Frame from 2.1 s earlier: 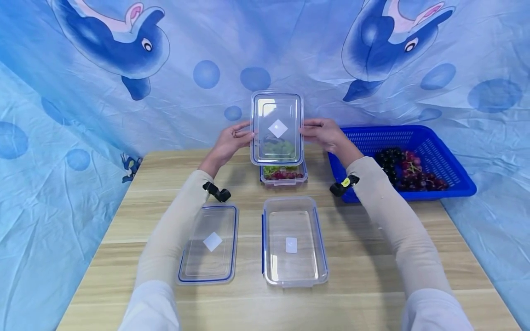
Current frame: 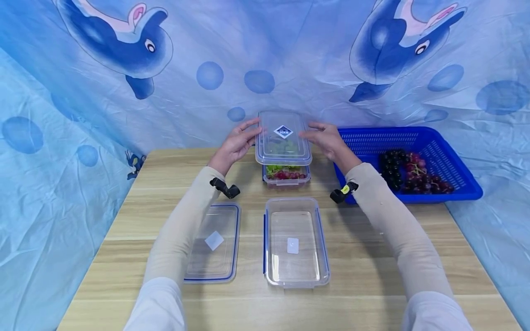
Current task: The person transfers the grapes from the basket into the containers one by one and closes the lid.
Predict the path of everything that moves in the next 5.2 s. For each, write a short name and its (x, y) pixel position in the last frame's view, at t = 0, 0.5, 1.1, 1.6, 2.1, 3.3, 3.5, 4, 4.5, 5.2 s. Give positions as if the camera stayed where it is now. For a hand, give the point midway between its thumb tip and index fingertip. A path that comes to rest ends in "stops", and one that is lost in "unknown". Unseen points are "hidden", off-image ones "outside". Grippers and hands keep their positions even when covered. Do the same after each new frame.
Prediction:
clear plastic lid with blue diamond label: (283, 136) (286, 138) (286, 143) (285, 150) (286, 154) stops
left hand: (255, 123) (258, 129) (259, 137) (260, 145) (261, 150) (264, 153) stops
right hand: (300, 128) (302, 130) (301, 136) (298, 144) (297, 148) (301, 152) stops

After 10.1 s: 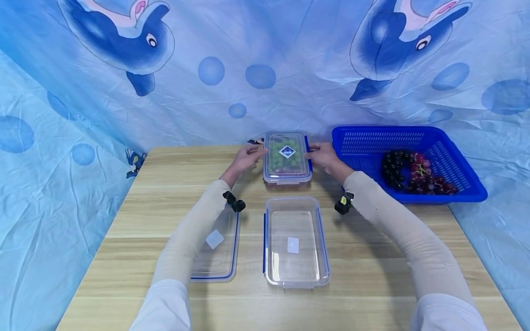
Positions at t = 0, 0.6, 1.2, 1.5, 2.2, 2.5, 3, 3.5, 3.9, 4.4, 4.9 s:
left hand: (258, 147) (258, 152) (263, 151) (264, 152) (265, 154) (265, 154) (263, 152) (263, 151) (260, 149) (256, 155) (255, 195)
right hand: (302, 149) (302, 150) (302, 149) (302, 150) (302, 150) (302, 150) (302, 150) (302, 150) (303, 149) (310, 144) (334, 151)

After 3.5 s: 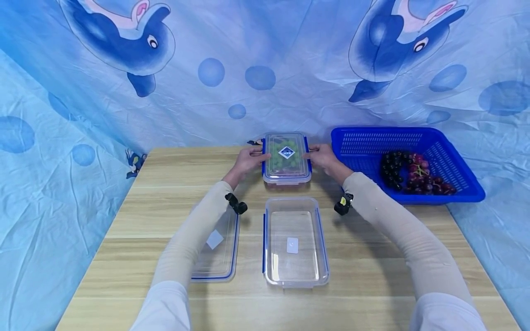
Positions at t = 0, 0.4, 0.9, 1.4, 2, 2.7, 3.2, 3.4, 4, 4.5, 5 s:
left hand: (262, 152) (260, 150) (256, 156) (255, 196) (263, 230) (266, 239) stops
right hand: (302, 151) (302, 150) (310, 145) (333, 151) (365, 178) (419, 159) (428, 166) (428, 170) (430, 183) (429, 182) (434, 175)

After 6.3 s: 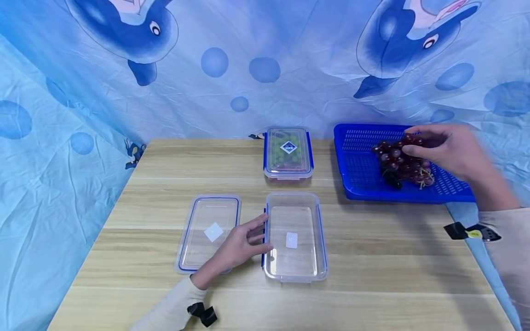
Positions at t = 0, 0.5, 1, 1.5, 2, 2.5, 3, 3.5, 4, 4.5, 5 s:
bunch of dark purple-red grapes: (403, 159) (338, 182) (295, 218) (298, 219) (298, 221) (294, 221) stops
bunch of black grapes: (392, 179) (392, 179) (392, 179) (392, 179) (392, 179) (392, 179) (392, 179) (392, 179) (392, 179) (397, 169) (396, 168)
right hand: (403, 141) (337, 164) (291, 205) (293, 205) (286, 215) (283, 212) (290, 207) (349, 168) (398, 147) (396, 155) (394, 161)

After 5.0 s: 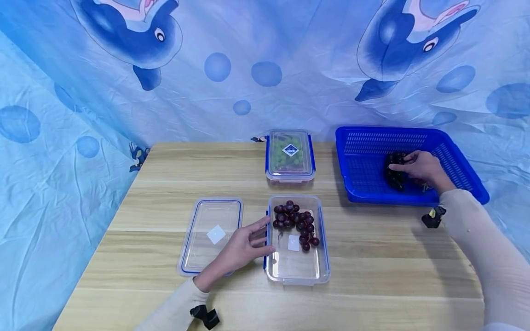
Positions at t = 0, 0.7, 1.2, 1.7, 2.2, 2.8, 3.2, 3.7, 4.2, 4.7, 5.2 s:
bunch of black grapes: (396, 169) (397, 167) (399, 168) (397, 168) (401, 164) (400, 151) (368, 163) (320, 202) (299, 239) (295, 256) (294, 255)
right hand: (396, 163) (396, 165) (398, 163) (400, 162) (404, 155) (408, 139) (372, 150) (322, 192) (298, 233) (291, 255) (287, 257)

